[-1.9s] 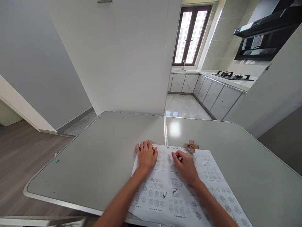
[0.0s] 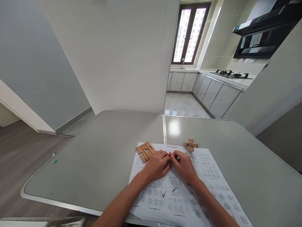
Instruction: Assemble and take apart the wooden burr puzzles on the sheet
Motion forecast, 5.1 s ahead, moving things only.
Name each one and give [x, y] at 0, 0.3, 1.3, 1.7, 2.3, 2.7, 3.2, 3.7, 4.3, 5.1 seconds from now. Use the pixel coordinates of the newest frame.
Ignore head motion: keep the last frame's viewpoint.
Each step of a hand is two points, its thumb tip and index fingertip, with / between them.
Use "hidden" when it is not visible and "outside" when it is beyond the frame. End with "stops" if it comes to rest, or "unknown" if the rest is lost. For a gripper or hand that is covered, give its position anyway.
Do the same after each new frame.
light wooden cross burr puzzle: [191, 146] [191, 146] [191, 146] [191, 146] [191, 146] [191, 146] [191, 146] [192, 143] [173, 146] [168, 153]
left hand: [169, 164]/[171, 163] [170, 163]/[171, 164] [169, 163]/[171, 163] [169, 163]/[171, 163] [169, 164]/[172, 163] [170, 163]/[173, 164] [169, 163]/[172, 164] [170, 163]/[172, 164] [161, 146]/[166, 146] [174, 160]/[170, 147]
right hand: [170, 153]/[174, 162] [170, 153]/[173, 162] [170, 153]/[173, 162] [170, 152]/[174, 162] [170, 152]/[174, 162] [179, 144]/[178, 155] [191, 141]/[185, 144] [189, 142]/[188, 143] [174, 150]/[176, 159] [173, 151]/[177, 161]

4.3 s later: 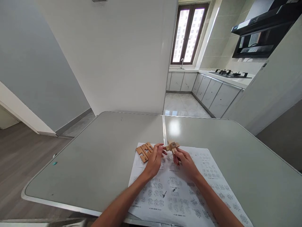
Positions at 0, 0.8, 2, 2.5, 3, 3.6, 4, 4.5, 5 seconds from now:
light wooden cross burr puzzle: [172, 147] [168, 154] [166, 153] [168, 156] [167, 154] [165, 150] [166, 151] [171, 151] [168, 154]
left hand: [161, 147]/[166, 146] [174, 161]/[170, 147] [173, 158]/[167, 144] [175, 163]/[170, 147] [174, 160]/[169, 146] [171, 156]/[167, 144] [172, 156]/[169, 144] [166, 149]/[170, 145] [169, 150]/[171, 148]
right hand: [174, 151]/[176, 160] [173, 151]/[177, 162] [173, 150]/[170, 152] [173, 151]/[172, 155] [174, 150]/[171, 153] [171, 153]/[168, 149] [171, 154]/[167, 147] [169, 156]/[168, 146] [166, 161]/[166, 148]

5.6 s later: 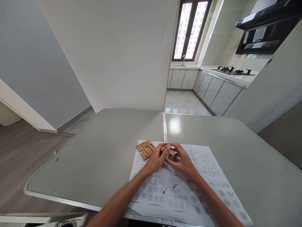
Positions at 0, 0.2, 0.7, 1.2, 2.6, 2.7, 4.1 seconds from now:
right hand: [166, 158]/[166, 145] [167, 158]/[166, 145] [167, 158]/[167, 145] [166, 157]/[167, 144] [168, 154]/[171, 141] [168, 154]/[171, 141] [168, 156]/[167, 151]

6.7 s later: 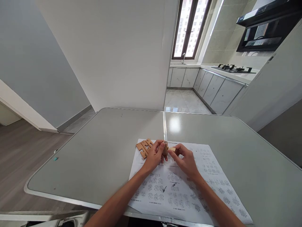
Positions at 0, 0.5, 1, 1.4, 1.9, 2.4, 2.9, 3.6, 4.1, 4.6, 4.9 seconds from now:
left hand: [165, 143]/[167, 145] [166, 144]/[167, 147] [164, 142]/[167, 147] [167, 145]/[171, 149] [169, 149]/[167, 149] [164, 146]/[163, 141] [162, 145]/[159, 142] [163, 147]/[161, 142] [161, 147]/[160, 143] [169, 155]/[173, 157] [169, 161]/[174, 164]
right hand: [169, 150]/[174, 154] [168, 154]/[172, 152] [171, 150]/[170, 149] [173, 146]/[170, 147] [180, 141]/[177, 145] [171, 146]/[170, 150] [171, 146]/[170, 145] [170, 147]/[170, 144] [170, 147]/[169, 145] stops

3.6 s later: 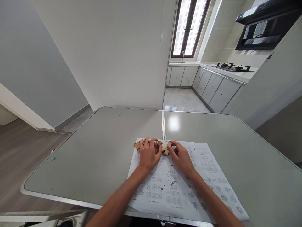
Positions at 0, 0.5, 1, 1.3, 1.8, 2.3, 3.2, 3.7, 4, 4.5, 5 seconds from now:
left hand: [161, 146]/[160, 141] [160, 146]/[159, 143] [167, 154]/[171, 156] [168, 160]/[172, 163] [167, 160]/[172, 163] [168, 162]/[172, 165] [168, 163]/[172, 165] [156, 184]/[161, 186] [150, 182]/[153, 186] stops
right hand: [169, 146]/[168, 143] [168, 147]/[167, 144] [169, 147]/[167, 144] [169, 147]/[167, 146] [180, 147]/[175, 146] [179, 151]/[177, 155] [192, 186]/[189, 190] [194, 186]/[189, 190] stops

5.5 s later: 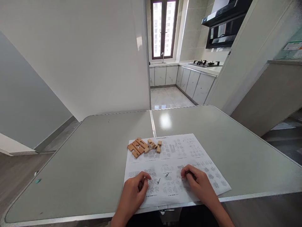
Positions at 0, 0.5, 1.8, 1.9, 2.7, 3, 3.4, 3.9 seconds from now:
set of flat slotted wooden puzzle pieces: [138, 148] [138, 148] [140, 147] [140, 147] [138, 148] [141, 158] [165, 173] [165, 176]
left hand: [147, 179]/[150, 182] [147, 179]/[150, 182] [143, 152]/[138, 141] [143, 151]/[138, 140] [143, 149]/[138, 140] [146, 161]/[139, 148] [171, 182]/[166, 159] [169, 191]/[163, 161]

